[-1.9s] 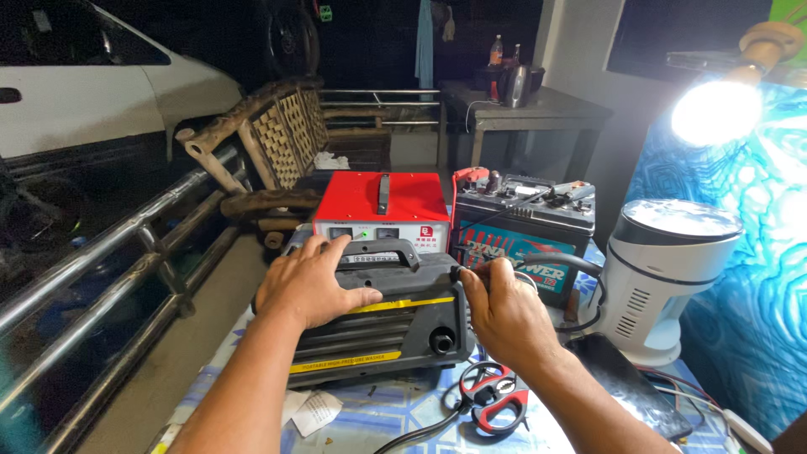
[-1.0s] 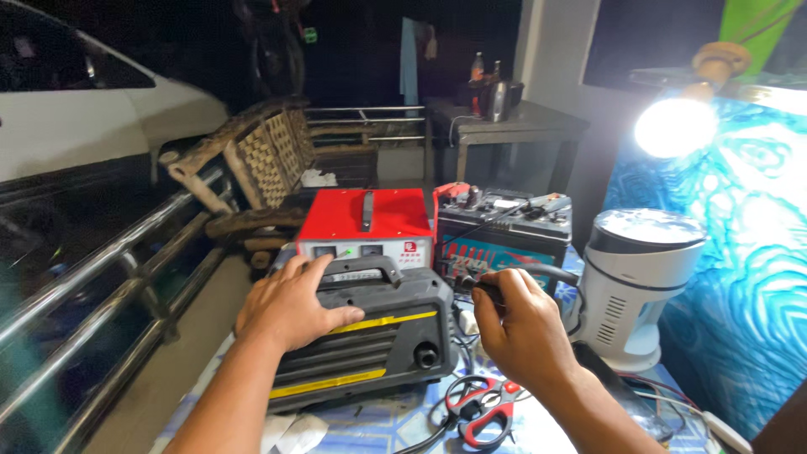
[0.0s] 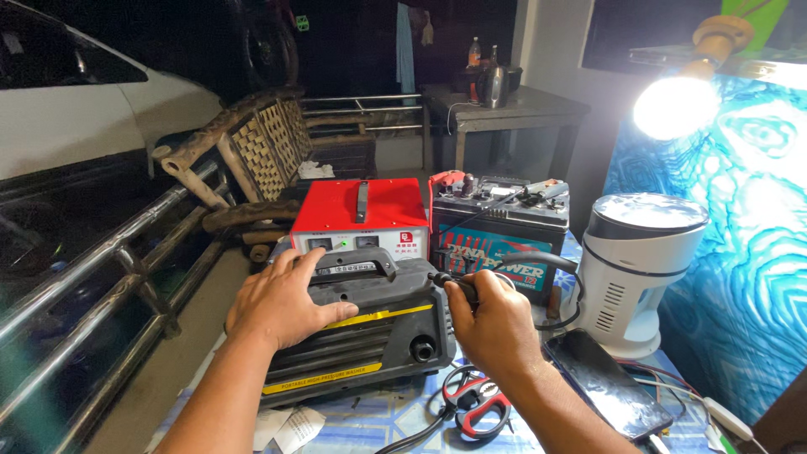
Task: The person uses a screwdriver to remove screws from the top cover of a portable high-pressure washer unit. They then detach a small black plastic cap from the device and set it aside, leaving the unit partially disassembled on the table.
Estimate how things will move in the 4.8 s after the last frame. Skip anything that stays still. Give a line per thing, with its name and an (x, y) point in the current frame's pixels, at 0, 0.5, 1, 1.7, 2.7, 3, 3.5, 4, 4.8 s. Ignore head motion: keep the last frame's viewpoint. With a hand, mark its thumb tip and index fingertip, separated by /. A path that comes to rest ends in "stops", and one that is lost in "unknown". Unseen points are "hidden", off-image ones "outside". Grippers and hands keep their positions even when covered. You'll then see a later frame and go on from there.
black-handled screwdriver: (459, 285) (457, 284) (453, 281) (453, 278) (439, 274) (450, 271) (447, 276) (467, 277) (455, 281)
right hand: (448, 286)/(466, 288) (439, 278)/(470, 297) (448, 288)/(459, 275) (448, 287)/(459, 275) (442, 280)/(449, 275) (450, 272)/(458, 264) (446, 281)/(452, 273) (467, 281)/(473, 276) (448, 282)/(462, 285)

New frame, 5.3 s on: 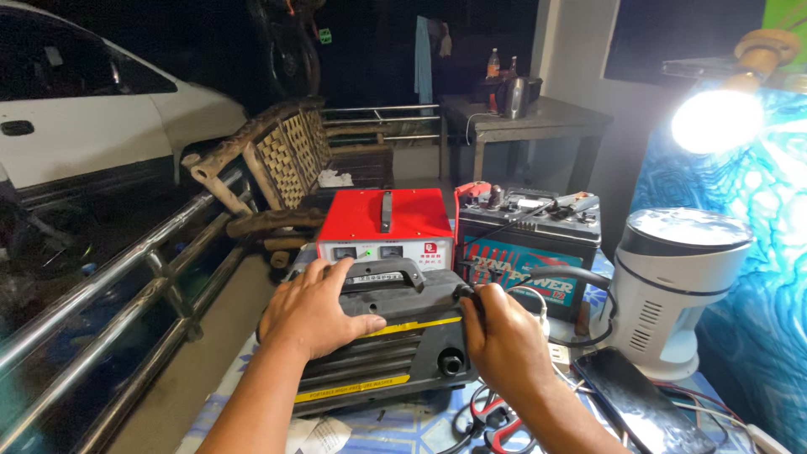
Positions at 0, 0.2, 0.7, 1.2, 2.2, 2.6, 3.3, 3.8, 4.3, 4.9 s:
black-handled screwdriver: (468, 294) (470, 295) (472, 295) (467, 289) (442, 284) (375, 279) (350, 296) (360, 319) (349, 302) (364, 314)
left hand: (382, 327)/(347, 259) (381, 326)/(345, 258) (380, 324)/(345, 258) (380, 325)/(344, 257) (376, 326)/(346, 257) (366, 307)/(338, 284) (341, 269)/(332, 275) (366, 329)/(354, 318) (352, 315)/(346, 302) (368, 325)/(362, 303)
right hand: (463, 302)/(479, 306) (475, 308)/(479, 296) (476, 308)/(475, 293) (467, 291)/(482, 289) (440, 291)/(445, 274) (385, 299)/(393, 265) (393, 336)/(395, 255) (394, 342)/(405, 253) (400, 342)/(406, 250) (402, 341)/(414, 251)

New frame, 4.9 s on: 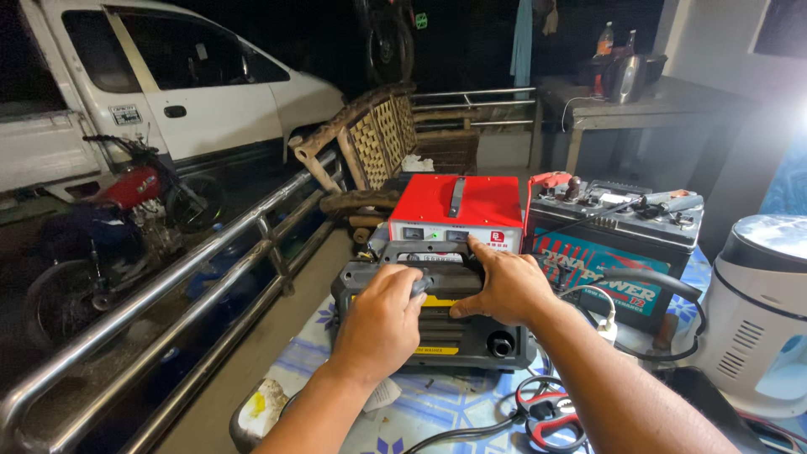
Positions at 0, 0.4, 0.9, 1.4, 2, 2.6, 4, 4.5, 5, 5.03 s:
black-handled screwdriver: (419, 286) (422, 287) (432, 284) (429, 286) (430, 284) (419, 277) (434, 294) (316, 244) (343, 259) (357, 264)
left hand: (421, 297)/(418, 276) (422, 299)/(419, 276) (431, 295)/(432, 277) (429, 297)/(428, 278) (438, 292)/(420, 285) (418, 285)/(412, 271) (435, 300)/(428, 292) (321, 243)/(315, 237) (345, 266)/(339, 255) (358, 272)/(352, 259)

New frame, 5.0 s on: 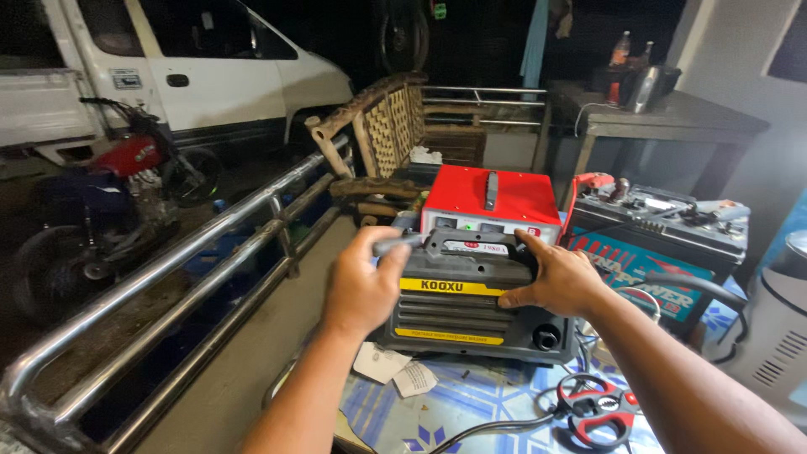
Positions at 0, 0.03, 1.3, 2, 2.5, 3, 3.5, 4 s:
black-handled screwdriver: (398, 242) (412, 248) (451, 216) (445, 211) (451, 217) (497, 221) (466, 219) (569, 239)
black and yellow portable pressure washer: (473, 305) (472, 305) (475, 299) (473, 297) (470, 315) (475, 326) (471, 323) (456, 321)
left hand: (402, 250)/(394, 237) (414, 256)/(406, 242) (469, 221)/(453, 213) (456, 211)/(445, 210) (462, 221)/(447, 232) (511, 229)/(505, 228) (477, 225)/(466, 226) (581, 253)/(571, 251)
right hand: (503, 307)/(522, 227) (504, 307)/(522, 228) (493, 300)/(516, 223) (501, 297)/(526, 238) (541, 288)/(547, 269) (559, 293)/(558, 275) (551, 298)/(565, 287) (550, 325)/(572, 295)

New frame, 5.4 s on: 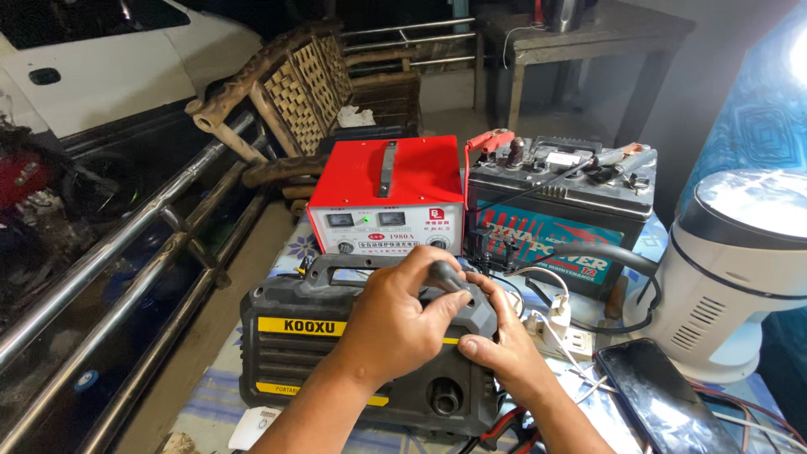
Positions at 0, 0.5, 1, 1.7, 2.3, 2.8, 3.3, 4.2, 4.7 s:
black-handled screwdriver: (448, 279) (437, 282) (452, 290) (460, 310) (471, 301) (458, 313) (453, 313) (470, 324) (477, 327)
left hand: (464, 296)/(453, 273) (452, 300)/(443, 280) (464, 309)/(458, 277) (467, 326)/(460, 303) (483, 313)/(473, 284) (472, 327)/(464, 303) (476, 320)/(458, 306) (472, 335)/(464, 307) (472, 340)/(474, 309)

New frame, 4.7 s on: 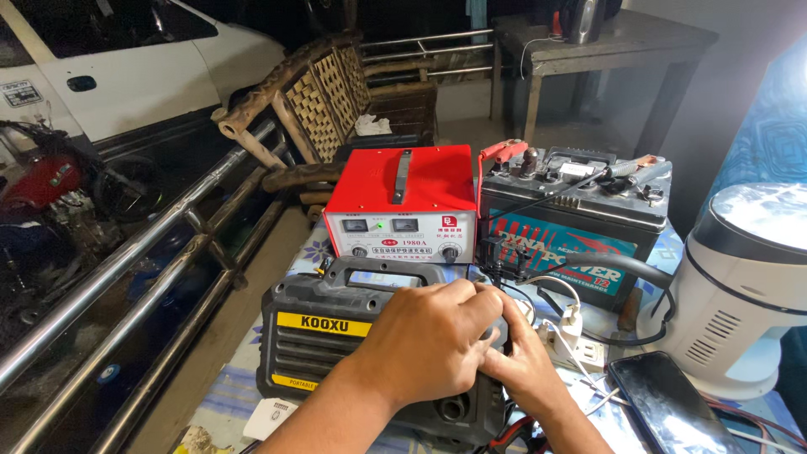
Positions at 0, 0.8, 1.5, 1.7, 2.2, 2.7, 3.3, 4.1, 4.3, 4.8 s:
black-handled screwdriver: (487, 332) (472, 319) (470, 278) (474, 271) (463, 310) (357, 261) (323, 265) (361, 272) (386, 247) (393, 240)
black and yellow portable pressure washer: (376, 351) (375, 344) (374, 326) (381, 323) (373, 336) (381, 348) (376, 350) (368, 359) stops
left hand: (482, 344)/(484, 314) (489, 332)/(474, 313) (493, 293)/(473, 276) (478, 288)/(474, 271) (480, 317)/(471, 298) (377, 267)/(366, 262) (333, 267)/(327, 263) (372, 281)/(363, 270) (401, 251)/(391, 247) (412, 247)/(408, 239)
right hand: (475, 352)/(482, 289) (472, 356)/(480, 287) (472, 324)/(487, 276) (471, 298)/(483, 269) (470, 352)/(488, 284) (470, 349)/(476, 278) (467, 355)/(472, 281) (416, 331)/(434, 279) (417, 334)/(433, 280) (410, 306)/(419, 259)

